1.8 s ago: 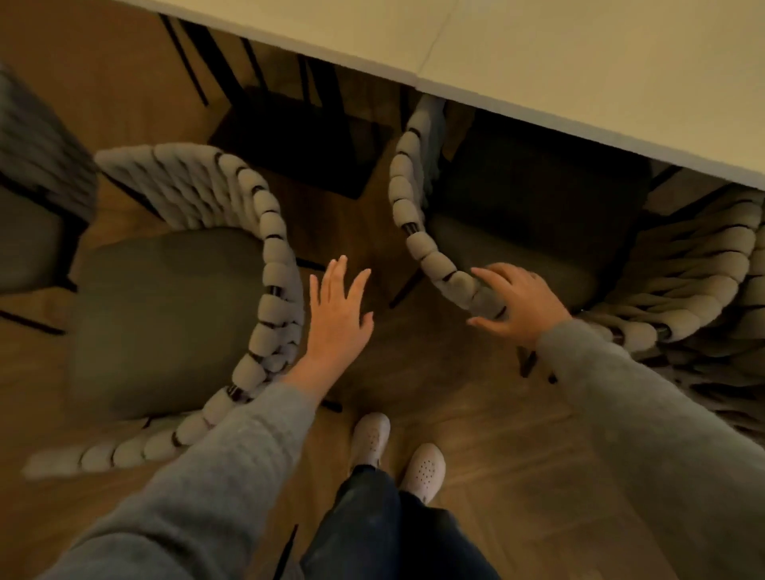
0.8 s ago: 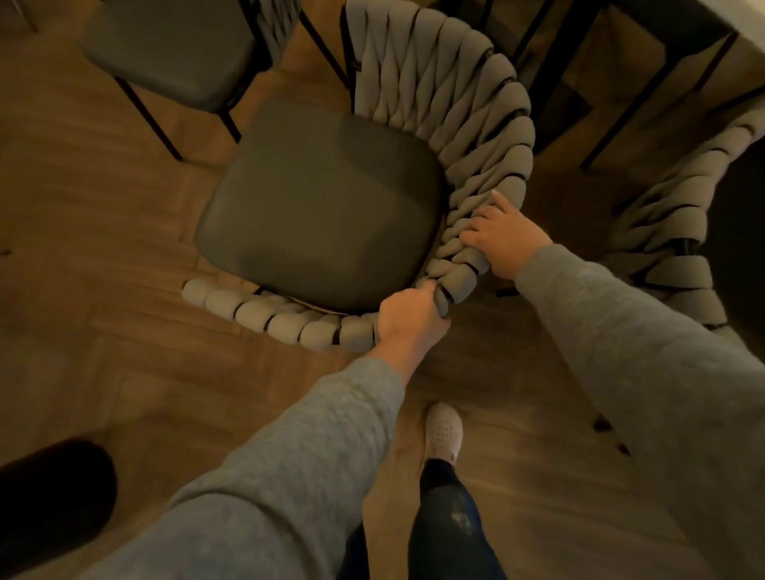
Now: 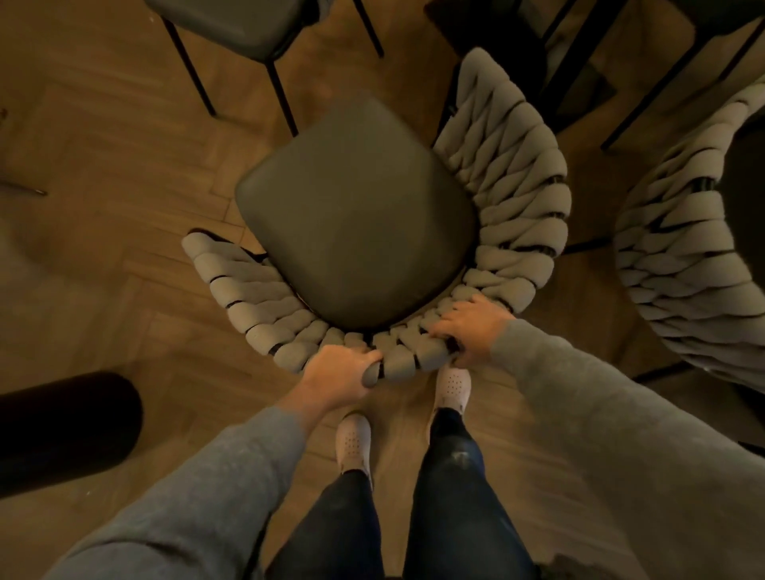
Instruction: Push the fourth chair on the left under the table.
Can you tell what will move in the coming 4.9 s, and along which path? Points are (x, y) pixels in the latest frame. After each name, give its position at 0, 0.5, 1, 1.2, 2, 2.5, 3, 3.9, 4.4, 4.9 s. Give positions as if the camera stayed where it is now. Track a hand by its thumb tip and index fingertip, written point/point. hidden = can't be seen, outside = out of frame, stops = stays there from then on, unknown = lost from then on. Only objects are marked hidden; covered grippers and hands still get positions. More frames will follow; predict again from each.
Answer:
woven chair with grey seat: (382, 233) (381, 241) (450, 182) (481, 162) (511, 107) (516, 101) (550, 77) (571, 87) (543, 100) (543, 100)
left hand: (380, 375)/(384, 356) (311, 373)/(326, 353) (318, 218)/(348, 201) (336, 164)/(364, 152) (405, 105)/(431, 94) (416, 58)/(435, 68) outside/(477, 13) (485, 11)/(498, 19) outside outside
right hand: (450, 361)/(428, 325) (439, 366)/(437, 342) (425, 282)/(434, 278) (429, 251)/(437, 247) (448, 144)/(454, 142) (471, 145)/(478, 132) (490, 91)/(498, 86) (535, 86)/(541, 73) outside outside

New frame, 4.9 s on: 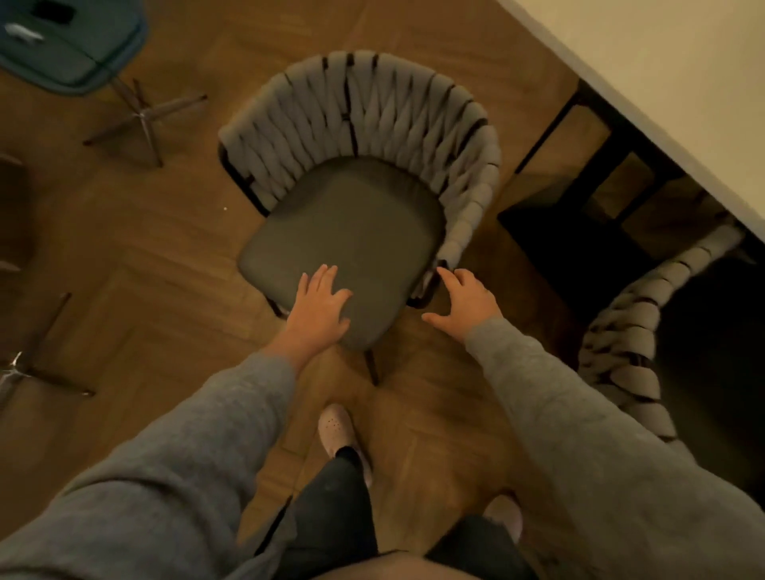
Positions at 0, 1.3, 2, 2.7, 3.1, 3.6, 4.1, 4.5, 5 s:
woven chair with grey seat: (359, 209) (359, 209) (366, 218) (334, 210) (315, 196) (342, 194) (356, 198) (390, 193) (416, 205)
left hand: (349, 315)/(349, 287) (259, 67)/(291, 72) (267, 77)/(283, 86) (264, 71)/(273, 83) (211, 89)/(224, 97) (218, 107)/(261, 129) (286, 94)/(307, 105) (294, 128)/(310, 129) (309, 159)/(331, 169)
right hand: (424, 312)/(442, 264) (254, 106)/(301, 115) (237, 103)/(265, 112) (210, 110)/(234, 118) (172, 137)/(200, 138) (198, 135)/(243, 144) (243, 131)/(268, 140) (275, 180)/(301, 178) (335, 257)/(350, 241)

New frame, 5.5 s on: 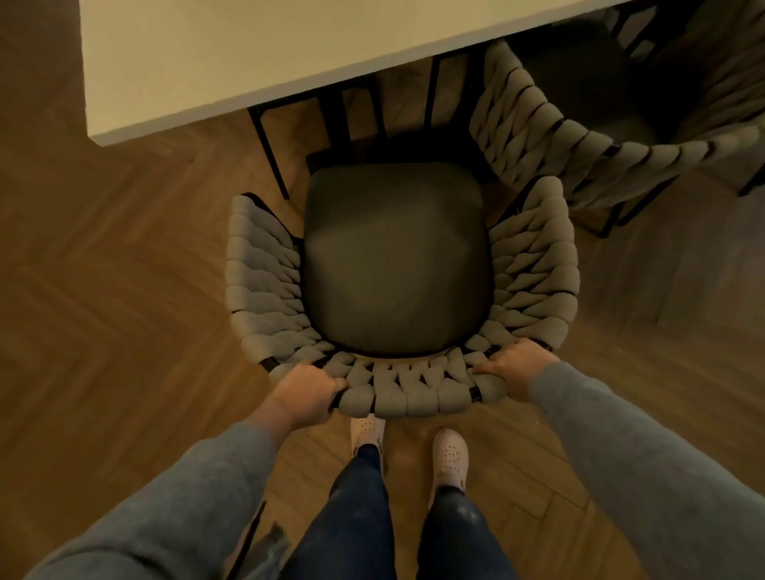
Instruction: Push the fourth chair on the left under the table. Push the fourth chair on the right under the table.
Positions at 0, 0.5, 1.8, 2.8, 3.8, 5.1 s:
woven chair with grey seat: (398, 281) (393, 270) (374, 186) (384, 181) (384, 181) hidden
left hand: (336, 395)/(348, 380) (379, 397)/(381, 386) (343, 256)/(347, 251) (256, 239)/(237, 220) (19, 129)/(20, 104) outside
right hand: (502, 383)/(473, 362) (521, 330)/(490, 323) (471, 213)/(448, 204) (280, 222)/(272, 202) (48, 114)/(61, 96) outside

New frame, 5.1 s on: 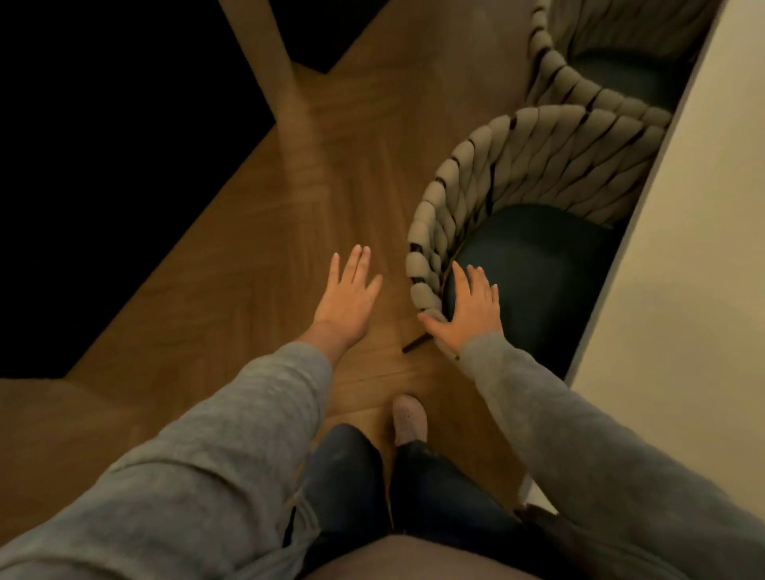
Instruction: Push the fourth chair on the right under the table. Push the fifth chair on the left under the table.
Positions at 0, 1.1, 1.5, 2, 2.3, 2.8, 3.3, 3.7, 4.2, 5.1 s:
woven chair with green seat: (526, 251) (526, 251) (524, 244) (517, 237) (489, 241) (485, 254) (505, 271) (506, 268) (532, 408) (532, 408)
left hand: (360, 303)/(378, 269) (453, 149)/(475, 167) (469, 149)/(477, 174) (463, 156)/(475, 186) (418, 159)/(432, 187) (413, 177)/(424, 205) (446, 193)/(457, 220) (452, 187)/(461, 214) (456, 135)/(489, 146) outside
right hand: (423, 311)/(459, 261) (451, 230)/(476, 254) (447, 204)/(450, 238) (419, 218)/(428, 221) (382, 222)/(394, 228) (374, 245)/(386, 244) (406, 261)/(420, 258) (407, 253)/(418, 253) (436, 170)/(475, 188) outside

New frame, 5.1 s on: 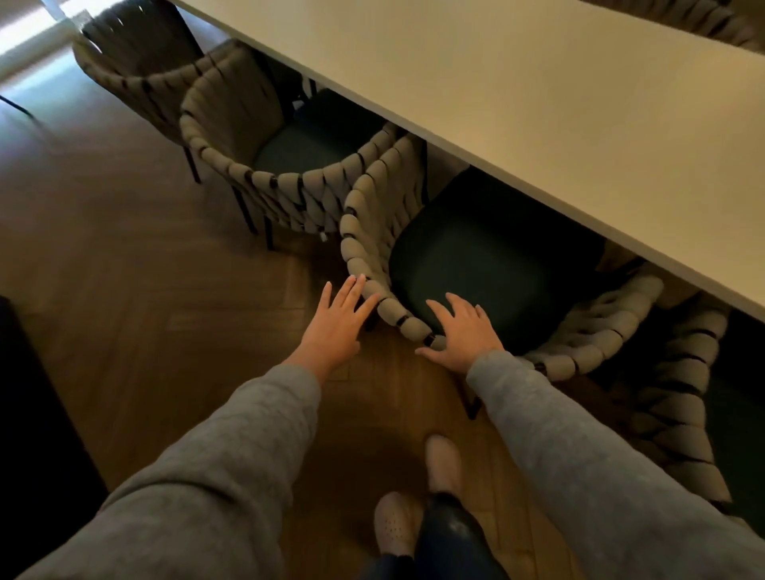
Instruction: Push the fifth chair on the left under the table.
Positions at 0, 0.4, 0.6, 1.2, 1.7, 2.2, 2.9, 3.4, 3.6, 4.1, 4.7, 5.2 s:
woven chair with grey-brown seat: (143, 66) (143, 66) (143, 66) (143, 66) (143, 66) (143, 66) (147, 60) (130, 67) (137, 62) (149, 54) (158, 61) (163, 64)
left hand: (360, 337)/(378, 287) (310, 276)/(311, 228) (249, 265)/(246, 222) (122, 197)/(120, 157) (105, 109)/(106, 69) (87, 86)/(113, 70) (86, 80)/(102, 82) (59, 84)/(75, 87) (63, 77)/(77, 80) (71, 56)/(86, 60) stops
right hand: (418, 347)/(429, 296) (356, 260)/(361, 216) (296, 240)/(296, 198) (152, 155)/(161, 122) (135, 95)/(145, 64) (116, 95)/(137, 82) (121, 98)/(128, 97) (91, 100)/(97, 100) (94, 93)/(103, 92) (104, 74)/(110, 73) stops

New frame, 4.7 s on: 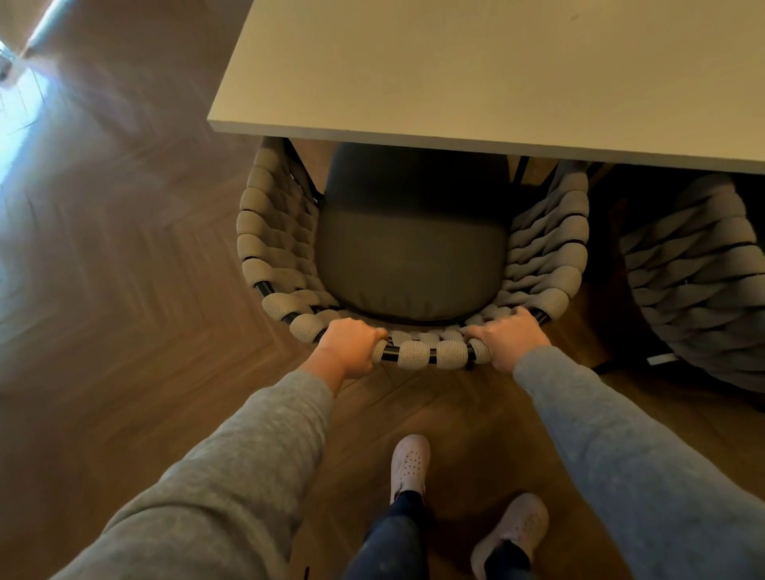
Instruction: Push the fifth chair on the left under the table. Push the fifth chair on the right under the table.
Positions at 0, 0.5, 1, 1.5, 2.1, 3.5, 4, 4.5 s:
woven chair with grey-brown seat: (412, 251) (405, 249) (406, 250) (388, 244) stops
woven chair with green seat: (705, 281) (705, 281) (705, 281) (705, 281) (705, 281) (688, 293) (678, 285) (669, 282)
left hand: (375, 349)/(384, 335) (368, 340)/(381, 329) (364, 345)/(383, 330) (468, 348)/(455, 288) outside outside outside outside
right hand: (480, 347)/(463, 332) (475, 340)/(461, 329) (477, 347)/(462, 335) (519, 335)/(527, 278) outside outside outside outside

